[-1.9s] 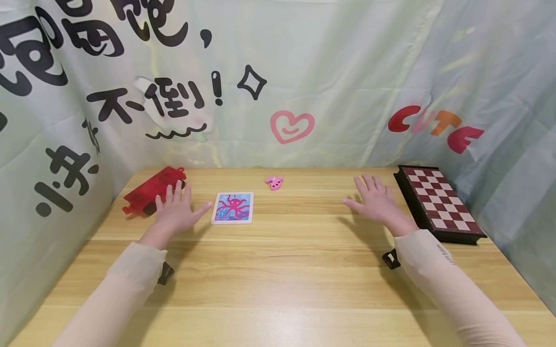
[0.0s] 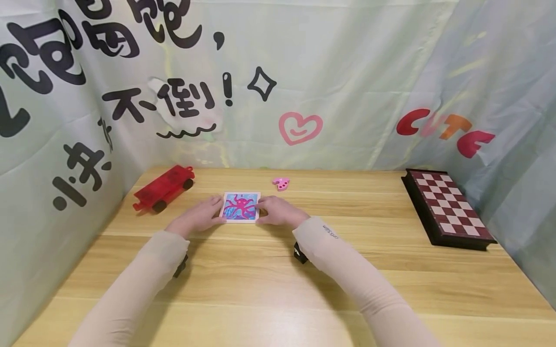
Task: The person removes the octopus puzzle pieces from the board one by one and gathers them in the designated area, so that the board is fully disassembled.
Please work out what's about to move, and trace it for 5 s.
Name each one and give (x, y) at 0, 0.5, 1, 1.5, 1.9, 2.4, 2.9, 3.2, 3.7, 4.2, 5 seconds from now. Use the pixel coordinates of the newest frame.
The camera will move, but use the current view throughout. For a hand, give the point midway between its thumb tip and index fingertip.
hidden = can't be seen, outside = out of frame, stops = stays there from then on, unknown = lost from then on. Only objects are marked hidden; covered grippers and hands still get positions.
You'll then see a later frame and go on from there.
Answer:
white octopus puzzle board: (241, 207) (246, 212) (262, 225) (285, 240) (292, 243) stops
light blue corner puzzle piece: (231, 199) (231, 199) (231, 199) (231, 199) (231, 199) (231, 199) (231, 199) (278, 229) (277, 227) (283, 220) (324, 214)
left hand: (229, 210) (234, 217) (251, 227) (273, 241) unknown
right hand: (259, 215) (266, 221) (285, 234) (310, 249) (313, 247) (285, 232) (283, 234) (283, 233) (284, 227) (293, 218) (332, 211)

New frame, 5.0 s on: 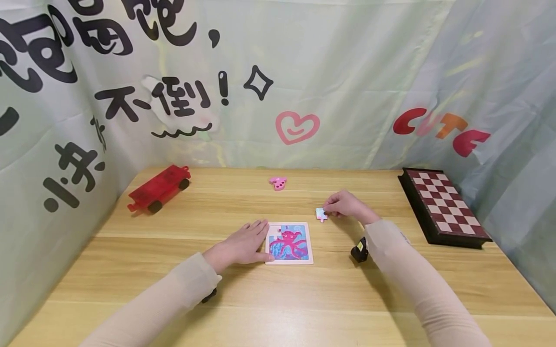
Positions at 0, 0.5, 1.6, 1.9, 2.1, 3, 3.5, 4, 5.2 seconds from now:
blue edge puzzle piece with pink patch: (288, 229) (288, 229) (288, 229) (286, 230) (287, 229) (291, 228) (324, 212) (348, 214) hidden
right hand: (329, 211) (328, 210) (286, 234) (286, 235) (286, 235) (297, 226) (332, 210) (356, 210) (327, 213)

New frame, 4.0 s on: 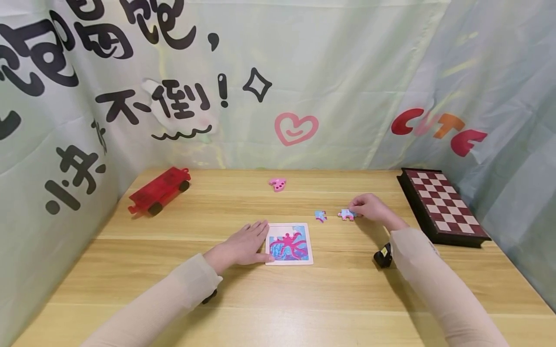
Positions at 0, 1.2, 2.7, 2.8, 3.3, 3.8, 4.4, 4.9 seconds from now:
light blue corner puzzle piece: (300, 230) (300, 230) (300, 230) (298, 229) (301, 228) (331, 213) (375, 215) (377, 216)
right hand: (355, 210) (326, 213) (300, 235) (302, 231) (307, 227) (339, 210) (381, 212) (383, 211)

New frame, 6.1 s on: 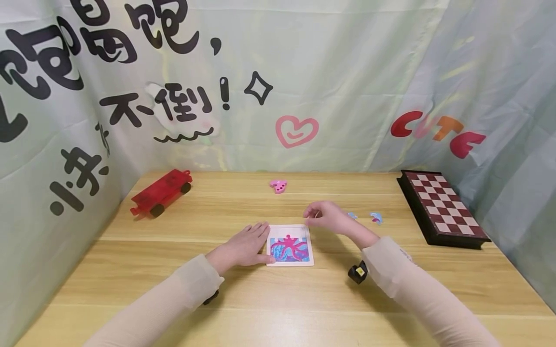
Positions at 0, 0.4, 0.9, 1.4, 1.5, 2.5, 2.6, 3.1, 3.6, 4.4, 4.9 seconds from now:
blue puzzle piece with pink tentacle: (276, 243) (276, 243) (276, 243) (277, 241) (277, 242) (319, 235) (322, 236) (326, 239) (326, 239) hidden hidden
right hand: (310, 222) (288, 239) (283, 244) (284, 240) (285, 241) (327, 233) (330, 233) (334, 235) (334, 234) (301, 237) (294, 246)

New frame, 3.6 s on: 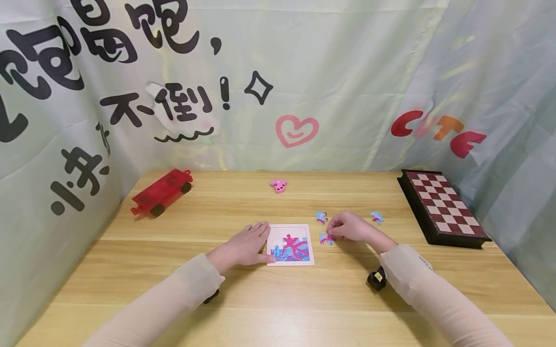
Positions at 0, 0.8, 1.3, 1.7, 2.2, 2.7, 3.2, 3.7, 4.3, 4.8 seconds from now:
pink octopus center puzzle piece: (290, 242) (290, 242) (290, 242) (289, 240) (291, 239) (319, 228) (354, 236) stops
right hand: (334, 233) (301, 237) (294, 246) (294, 242) (297, 236) (324, 225) (360, 231) (363, 233) (337, 226) (307, 240)

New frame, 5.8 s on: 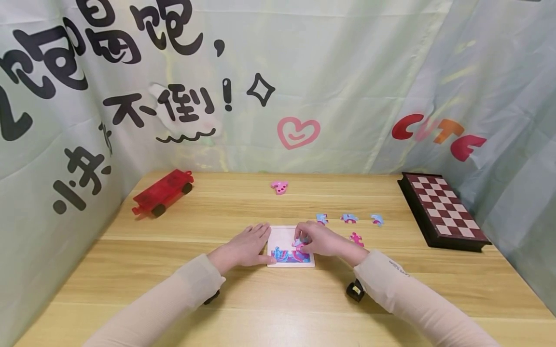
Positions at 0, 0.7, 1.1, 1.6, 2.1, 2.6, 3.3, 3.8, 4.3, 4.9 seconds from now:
blue and pink striped puzzle piece: (301, 242) (300, 244) (303, 242) (338, 232) (378, 239) (386, 241) stops
right hand: (302, 246) (309, 248) (311, 244) (347, 231) (385, 235) (393, 239) (377, 227) (326, 227) (289, 248) (284, 254)

